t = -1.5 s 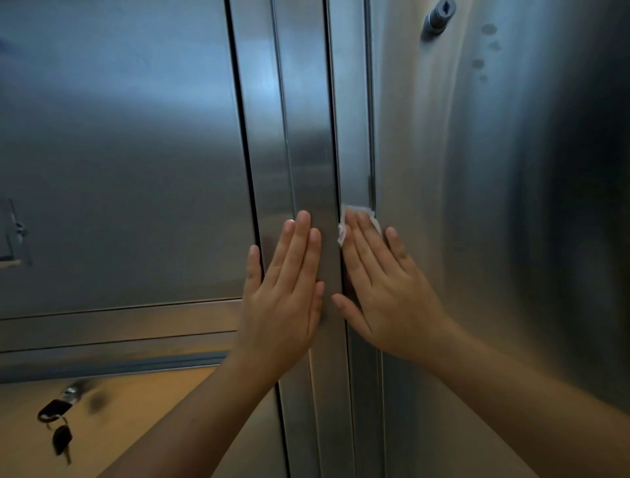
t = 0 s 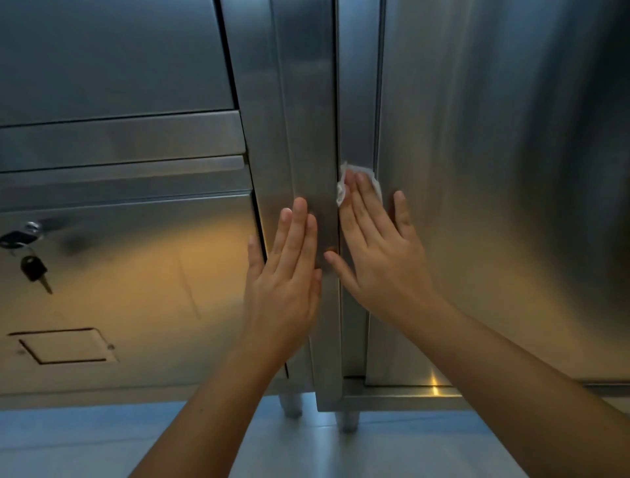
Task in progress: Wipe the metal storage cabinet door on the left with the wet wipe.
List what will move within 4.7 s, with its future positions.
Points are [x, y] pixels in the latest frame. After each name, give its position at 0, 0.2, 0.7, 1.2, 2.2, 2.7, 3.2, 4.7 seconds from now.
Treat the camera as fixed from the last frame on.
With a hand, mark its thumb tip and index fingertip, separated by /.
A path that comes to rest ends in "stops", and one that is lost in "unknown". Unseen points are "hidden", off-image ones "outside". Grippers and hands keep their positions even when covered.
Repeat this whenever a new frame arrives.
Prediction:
white wet wipe: [358, 184] [359, 220] [358, 240] [357, 298] [357, 280] [356, 278] [356, 338] [357, 377]
left hand: [315, 262]/[300, 211] [316, 280]/[303, 230] [312, 311]/[309, 262] [311, 319]/[312, 273] [320, 342]/[312, 291] [324, 345]/[311, 293] [328, 391]/[323, 340] [333, 389]/[320, 340]
right hand: [331, 241]/[350, 182] [332, 271]/[351, 216] [328, 287]/[351, 236] [328, 339]/[350, 299] [334, 324]/[351, 279] [336, 316]/[350, 274] [338, 377]/[350, 335] [328, 420]/[343, 370]

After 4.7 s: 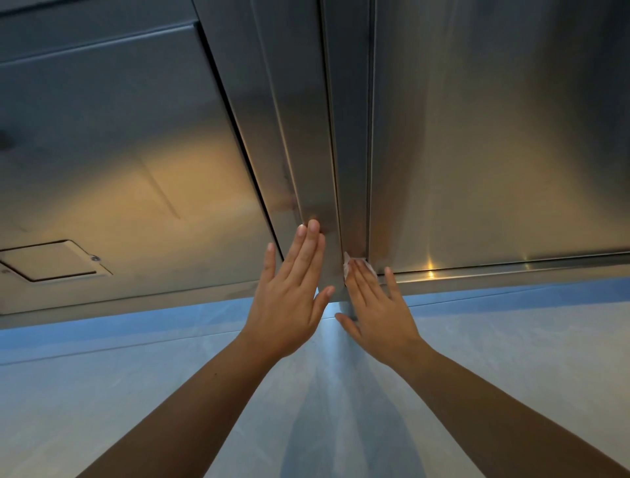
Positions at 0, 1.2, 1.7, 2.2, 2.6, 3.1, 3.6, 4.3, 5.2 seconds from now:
white wet wipe: [358, 267] [351, 1] outside hidden hidden hidden hidden hidden hidden
left hand: [333, 275]/[316, 231] [294, 54]/outside unknown
right hand: [332, 309]/[344, 262] [302, 80]/outside outside unknown

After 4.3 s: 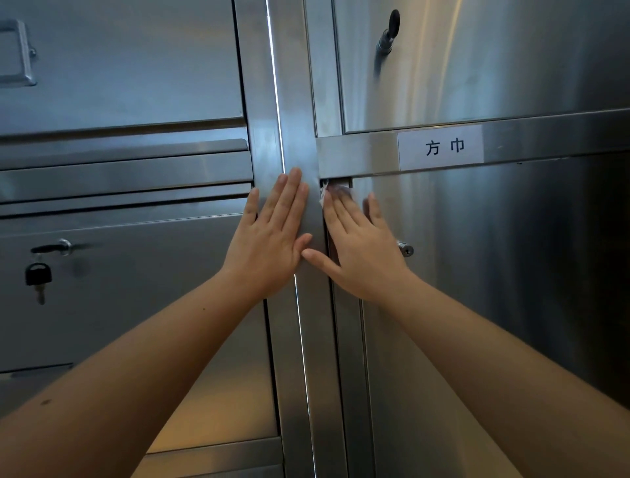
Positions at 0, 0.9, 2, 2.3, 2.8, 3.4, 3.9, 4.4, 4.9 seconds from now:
white wet wipe: [337, 195] [342, 238] [340, 260] [330, 212] outside outside outside outside outside
left hand: [309, 228]/[297, 176] [312, 291]/[300, 246] [300, 282]/[302, 246] [289, 235]/[293, 216] [256, 4]/[261, 25] outside outside outside outside
right hand: [304, 245]/[325, 184] [307, 292]/[329, 230] [330, 294]/[325, 262] [326, 241]/[323, 217] outside/[299, 10] outside outside outside outside

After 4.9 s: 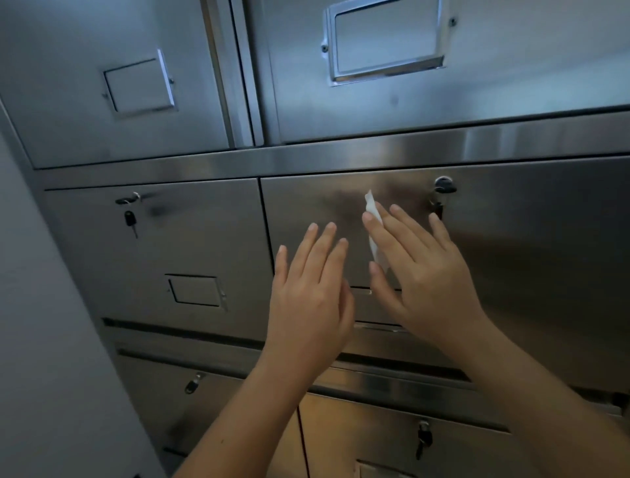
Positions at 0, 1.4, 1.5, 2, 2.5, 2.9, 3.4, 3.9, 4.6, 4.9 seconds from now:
white wet wipe: [377, 225] [277, 78] [290, 99] [294, 107] [293, 127] [274, 52] outside outside outside outside
left hand: [343, 277]/[341, 242] [252, 87]/[250, 39] [254, 89]/[249, 40] [253, 88]/[249, 41] [253, 88]/[250, 42] [242, 67]/[238, 18] [227, 12]/outside [232, 15]/outside stops
right hand: [375, 257]/[372, 213] [271, 131]/[276, 76] [276, 148]/[279, 102] [278, 151]/[282, 107] [269, 171]/[282, 125] [262, 109]/[262, 46] [253, 6]/outside outside outside outside

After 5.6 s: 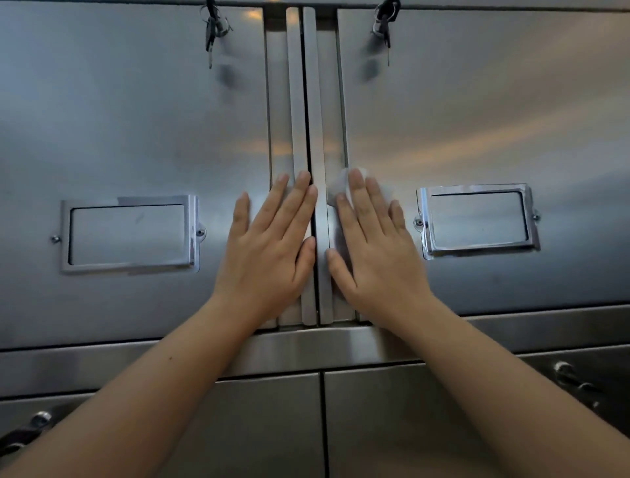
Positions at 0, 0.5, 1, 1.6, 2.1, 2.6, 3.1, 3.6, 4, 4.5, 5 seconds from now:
white wet wipe: [357, 189] [366, 276] [339, 288] [338, 303] [335, 295] [328, 220] [321, 118] [320, 86] [316, 25] [318, 21] [320, 66]
left hand: [309, 231]/[307, 184] [307, 233]/[306, 185] [304, 230]/[307, 182] [305, 231]/[308, 183] [300, 227]/[303, 181] [294, 198]/[292, 151] [278, 160]/[274, 107] [277, 158]/[269, 103] [279, 158]/[270, 101] [279, 158]/[270, 100] [280, 175]/[272, 122]
right hand: [327, 245]/[337, 183] [338, 331]/[350, 272] [322, 347]/[327, 285] [301, 369]/[330, 301] [300, 360]/[327, 293] [299, 282]/[321, 221] [285, 168]/[307, 106] [294, 136]/[307, 73] [287, 71]/[302, 16] [286, 60]/[302, 6] [290, 113]/[306, 52]

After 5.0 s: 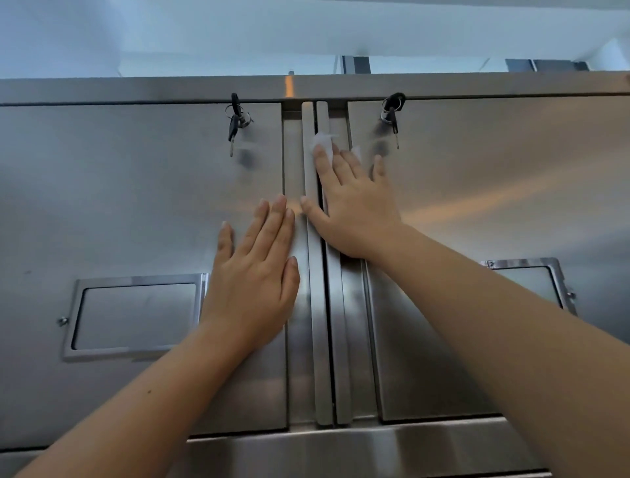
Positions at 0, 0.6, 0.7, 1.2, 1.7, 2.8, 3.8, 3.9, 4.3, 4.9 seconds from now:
white wet wipe: [333, 151] [338, 225] [338, 243] [351, 351] [361, 408] [328, 296] [317, 137] [316, 123] [319, 125] [319, 168]
left hand: [294, 255]/[287, 203] [295, 292]/[286, 241] [295, 303]/[286, 251] [291, 335]/[286, 278] [288, 334]/[284, 277] [284, 314]/[277, 258] [272, 274]/[268, 225] stops
right hand: [304, 192]/[320, 139] [305, 279]/[325, 214] [305, 299]/[325, 232] [316, 422]/[339, 346] outside/[353, 407] [313, 375]/[309, 298] [299, 186]/[300, 132] [297, 171]/[300, 118] [297, 175]/[302, 120] [304, 226]/[305, 165]

